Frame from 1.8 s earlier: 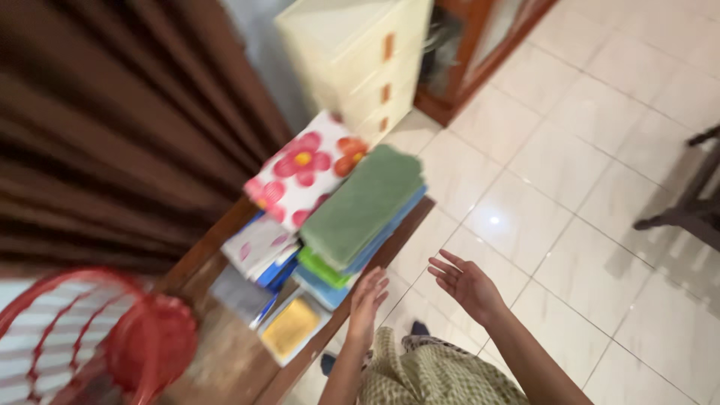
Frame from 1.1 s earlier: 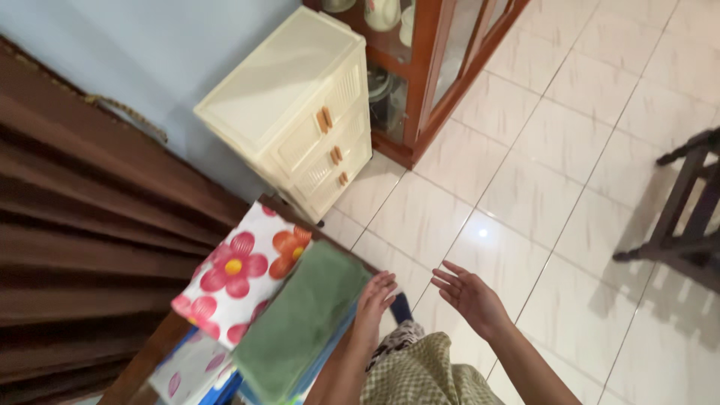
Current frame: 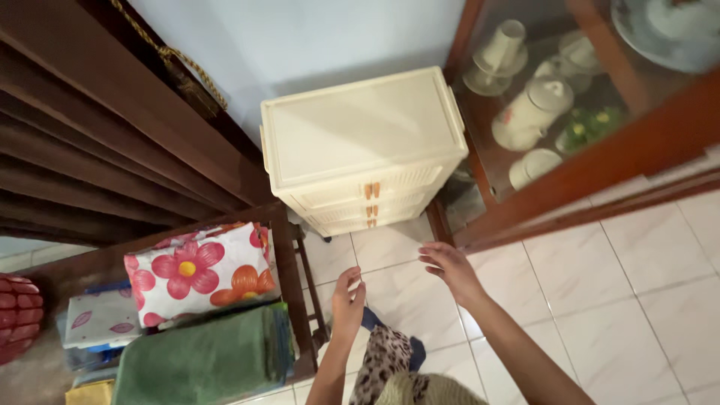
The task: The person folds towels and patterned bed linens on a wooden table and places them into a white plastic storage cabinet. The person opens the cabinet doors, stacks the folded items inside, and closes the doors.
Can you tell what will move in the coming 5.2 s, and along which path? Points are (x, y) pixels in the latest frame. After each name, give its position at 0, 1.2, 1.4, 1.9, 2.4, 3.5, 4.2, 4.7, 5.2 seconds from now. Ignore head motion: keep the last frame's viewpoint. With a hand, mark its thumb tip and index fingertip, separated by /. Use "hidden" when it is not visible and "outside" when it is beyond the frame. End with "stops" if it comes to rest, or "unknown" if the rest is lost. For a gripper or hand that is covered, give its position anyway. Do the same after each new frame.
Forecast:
cream louvered cabinet door: (332, 198) (338, 162) (342, 158) (320, 202) (305, 195) (284, 208) stops
cream louvered cabinet door: (413, 180) (401, 137) (398, 141) (437, 179) (471, 172) (425, 168) hidden hidden hidden
sage green folded towel: (197, 360) (197, 360) (197, 360) (197, 360) (197, 360) (197, 360) (197, 360) (197, 360) (188, 331)
left hand: (362, 282)/(358, 269) (375, 165)/(373, 154) (374, 165)/(369, 161) (332, 225)/(321, 223) (308, 225)/(299, 228) (325, 246)/(319, 240) (295, 308)/(290, 306) (240, 357)/(226, 352) (208, 357)/(220, 328)
right hand: (433, 252)/(426, 248) (378, 155)/(376, 150) (378, 162)/(376, 156) (417, 219)/(424, 205) (488, 210)/(502, 206) (415, 193)/(417, 187) (318, 263)/(308, 250) (270, 324)/(238, 315) (256, 320)/(228, 316)

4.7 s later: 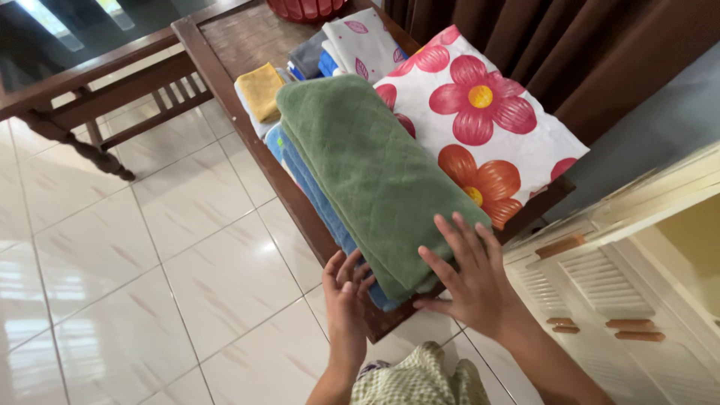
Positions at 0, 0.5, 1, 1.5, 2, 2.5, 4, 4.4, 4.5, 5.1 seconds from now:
sage green folded towel: (377, 180) (362, 180) (393, 186) (513, 103) (496, 94) (555, 188) stops
blue folded towel: (318, 202) (318, 202) (318, 202) (318, 202) (318, 202) (351, 206) (526, 92) (500, 93) (502, 99) (504, 88)
left hand: (347, 282)/(341, 251) (329, 232)/(373, 222) (382, 227)/(389, 207) (403, 160)/(419, 151) (322, 252)/(308, 234) (351, 244)/(325, 230) (479, 125)/(469, 129) (491, 123)/(468, 124) (480, 122)/(462, 122) (481, 98)/(477, 96)
right hand: (418, 306)/(422, 249) (422, 281)/(415, 231) (433, 284)/(416, 274) (532, 207)/(513, 168) (530, 190)/(526, 174) (426, 299)/(422, 223) (546, 202)/(528, 152) (564, 178)/(592, 134) (634, 160)/(668, 149) (585, 149)/(569, 139)

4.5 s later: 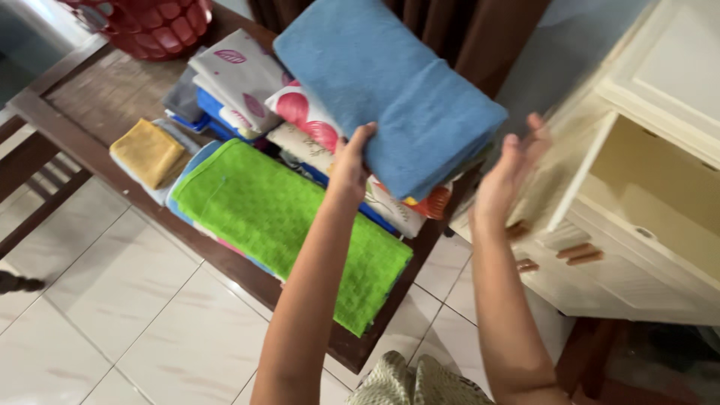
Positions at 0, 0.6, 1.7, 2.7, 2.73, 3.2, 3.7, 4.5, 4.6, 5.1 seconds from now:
blue folded towel: (388, 96) (379, 90) (382, 111) stops
lime green and striped towel stack: (287, 231) (287, 231) (278, 244) (292, 260) (293, 260) (349, 296) (398, 334) (591, 386) (621, 391) outside
left hand: (371, 125)/(360, 125) (357, 108)/(359, 101) (270, 271)/(244, 265) (284, 299)/(290, 299) (284, 299)/(291, 300) (167, 278)/(203, 278) (258, 291)/(260, 275) (429, 348)/(412, 310) (463, 351)/(441, 306) (628, 348)/(590, 257)
right hand: (507, 130)/(533, 111) (468, 128)/(456, 119) (368, 272)/(382, 241) (396, 298)/(386, 298) (398, 300)/(387, 301) (459, 349)/(452, 351) (511, 381)/(496, 378) outside outside outside

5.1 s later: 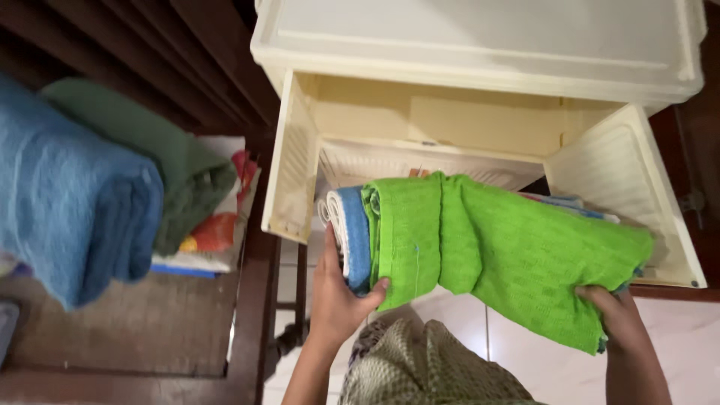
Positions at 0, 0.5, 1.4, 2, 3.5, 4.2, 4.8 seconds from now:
lime green and striped towel stack: (484, 245) (448, 187) (473, 142) (465, 113) (438, 117) (441, 114) (407, 86)
left hand: (385, 283)/(328, 222) (337, 199)/(288, 142) (364, 102)/(346, 84) (391, 52)/(355, 57) (400, 101)/(391, 62) (394, 102)/(375, 55) (350, 215)/(352, 187)
right hand: (585, 288)/(589, 267) (548, 244)/(553, 221) (582, 157)/(578, 156) (566, 55)/(585, 45) (485, 111)/(499, 79) (517, 78)/(529, 81) (388, 126)/(380, 112)

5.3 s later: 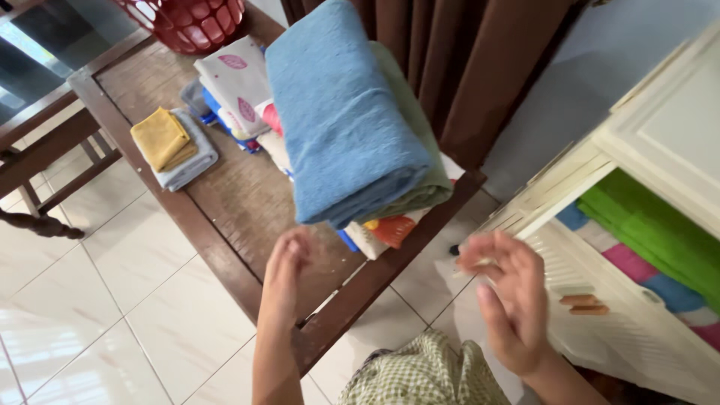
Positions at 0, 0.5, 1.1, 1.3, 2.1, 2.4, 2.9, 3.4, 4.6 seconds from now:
blue folded towel: (343, 113) (357, 128) (348, 118) (347, 121) (302, 318) (402, 329) (597, 381) (716, 325) hidden
left hand: (296, 246)/(310, 233) (305, 185)/(331, 181) (329, 188)/(331, 169) (302, 187)/(331, 170) (295, 266)/(332, 239) (321, 302)/(351, 268) (450, 361)/(453, 302) (557, 267)/(544, 243) (646, 176)/(655, 174)
right hand: (481, 287)/(501, 233) (398, 199)/(426, 161) (363, 172)/(399, 144) (379, 172)/(401, 144) (452, 294)/(450, 261) (534, 340)/(528, 309) outside/(719, 381) outside outside

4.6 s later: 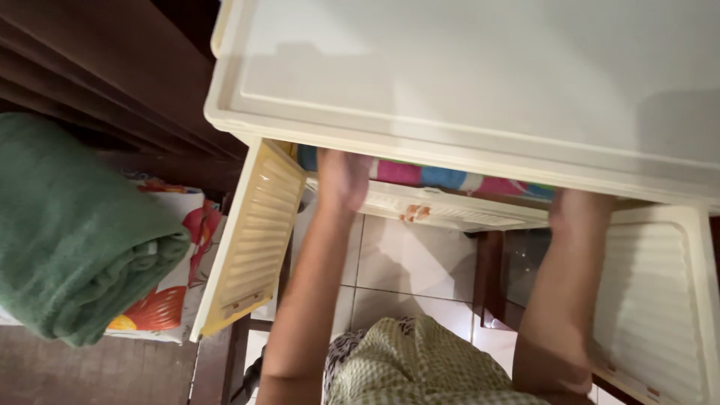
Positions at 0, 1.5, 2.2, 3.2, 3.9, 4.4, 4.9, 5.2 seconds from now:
sage green folded towel: (79, 231) (79, 231) (79, 231) (73, 237) (103, 250) (229, 323) (417, 264) (445, 235)
left hand: (344, 127)/(355, 115) (365, 195)/(338, 174) outside (21, 342)/outside outside/(33, 331) outside/(69, 392) (289, 376)/(277, 330) (322, 321)/(320, 272)
right hand: (589, 147)/(596, 141) (564, 185)/(587, 169) outside/(227, 377) (104, 304)/(126, 303) (135, 341)/(131, 300) (386, 305)/(366, 264) (567, 280)/(553, 268) (611, 271)/(582, 255)

